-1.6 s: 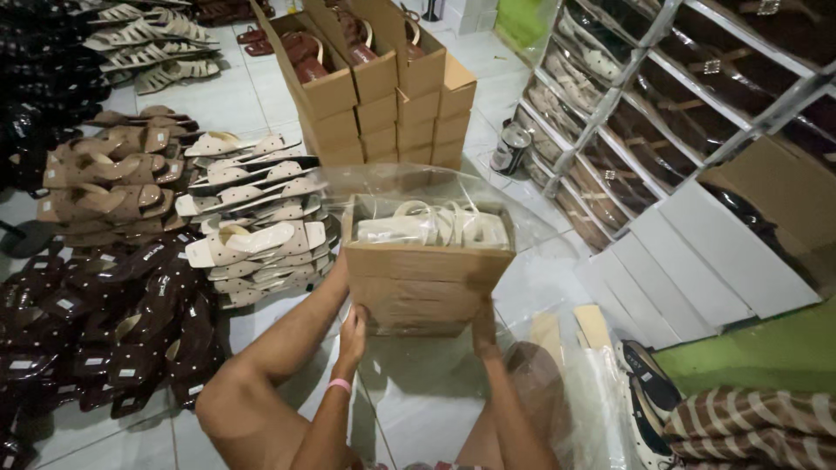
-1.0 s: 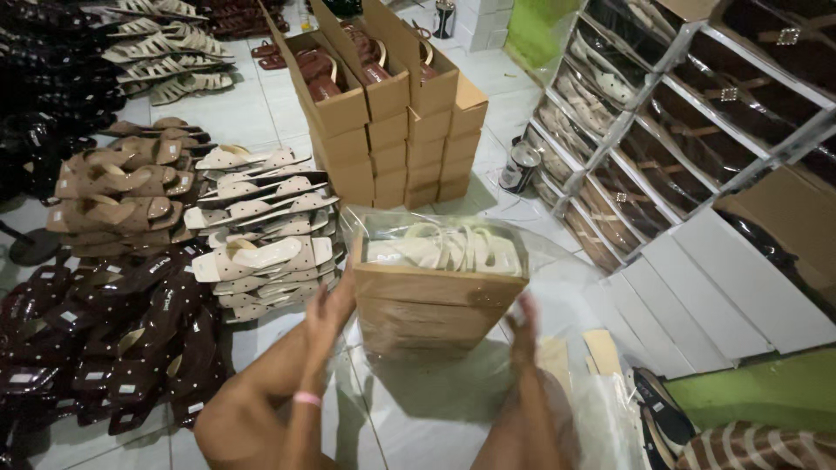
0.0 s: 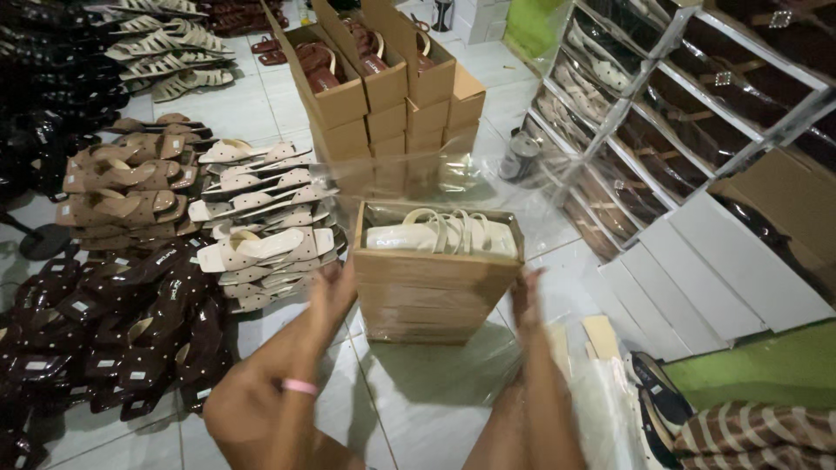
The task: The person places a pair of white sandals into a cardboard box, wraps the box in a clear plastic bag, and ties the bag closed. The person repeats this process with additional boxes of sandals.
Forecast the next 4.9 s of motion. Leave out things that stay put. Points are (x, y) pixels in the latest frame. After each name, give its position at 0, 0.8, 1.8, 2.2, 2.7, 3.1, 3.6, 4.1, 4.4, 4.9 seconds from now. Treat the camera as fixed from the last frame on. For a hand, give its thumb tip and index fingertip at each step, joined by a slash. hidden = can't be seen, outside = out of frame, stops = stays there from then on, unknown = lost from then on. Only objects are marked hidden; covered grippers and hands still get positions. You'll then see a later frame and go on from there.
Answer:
stack of brown shoe boxes with white sandals: (431, 274) (429, 275) (448, 271) (445, 315) (449, 308) (458, 310) (458, 310) (458, 303) (456, 297) (427, 267)
clear plastic bag: (438, 251) (433, 266) (445, 275) (443, 316) (445, 312) (451, 320) (447, 316) (448, 308) (446, 305) (433, 267)
left hand: (304, 253)/(320, 251) (364, 318)/(378, 314) (382, 327)/(374, 327) (365, 322)/(366, 318) (368, 333)/(369, 332) (354, 341)/(360, 350) (360, 350)/(375, 351) (375, 331)/(378, 328) (376, 323)/(381, 323) (363, 269)/(369, 276)
right hand: (578, 269)/(572, 242) (424, 252)/(422, 209) (490, 199)/(490, 203) (518, 274)/(520, 276) (507, 281)/(517, 260) (381, 416)/(357, 385) (394, 395)/(385, 388) (405, 379)/(396, 369) (393, 319)/(394, 282) (468, 227)/(464, 223)

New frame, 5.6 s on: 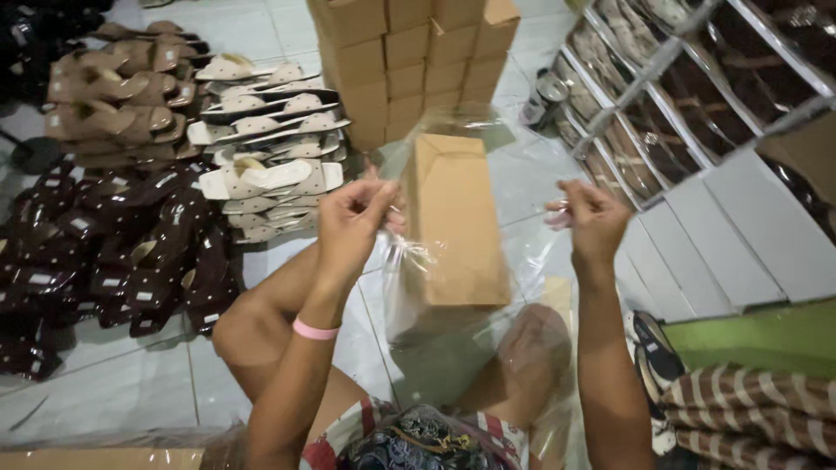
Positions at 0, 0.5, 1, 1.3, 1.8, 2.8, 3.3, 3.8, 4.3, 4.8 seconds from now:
stack of brown shoe boxes with white sandals: (451, 235) (464, 231) (435, 228) (441, 231) (441, 231) (514, 373) (534, 367) (507, 341) (492, 335) (482, 327)
clear plastic bag: (464, 235) (464, 231) (435, 222) (446, 221) (442, 225) (513, 348) (522, 342) (513, 337) (506, 337) (503, 326)
left hand: (393, 186)/(403, 190) (397, 265)/(394, 246) (394, 261)/(404, 249) (402, 248)/(383, 195) (439, 243)/(402, 226) (533, 423)/(501, 368) (527, 413)/(506, 365) (504, 463)/(486, 396) (495, 388)/(462, 424) (531, 392)/(458, 358)
right hand: (572, 185)/(561, 187) (527, 240)/(505, 230) (478, 258)/(466, 249) (496, 248)/(511, 208) (469, 201)/(481, 204) (589, 436)/(569, 403) (518, 433)/(579, 439) (534, 400)/(524, 385) (473, 389)/(488, 374) (457, 382)/(449, 359)

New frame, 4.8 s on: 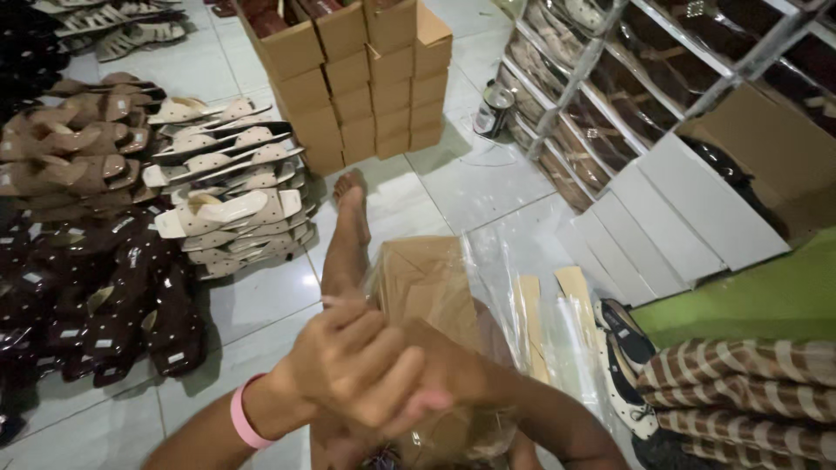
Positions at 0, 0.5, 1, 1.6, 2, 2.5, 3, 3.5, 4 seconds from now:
left hand: (439, 388)/(380, 366) (457, 281)/(440, 306) (452, 363)/(443, 353) (445, 383)/(412, 324) (413, 361)/(424, 328) (413, 363)/(419, 333) (422, 363)/(432, 332) (431, 357)/(428, 332) (426, 332)/(422, 323)
right hand: (397, 394)/(392, 373) (379, 387)/(401, 376) (404, 396)/(402, 374) (441, 324)/(433, 307) (436, 318)/(439, 323) (431, 323)/(433, 312) (451, 354)/(431, 348) (459, 336)/(449, 329) (459, 349)/(463, 366)

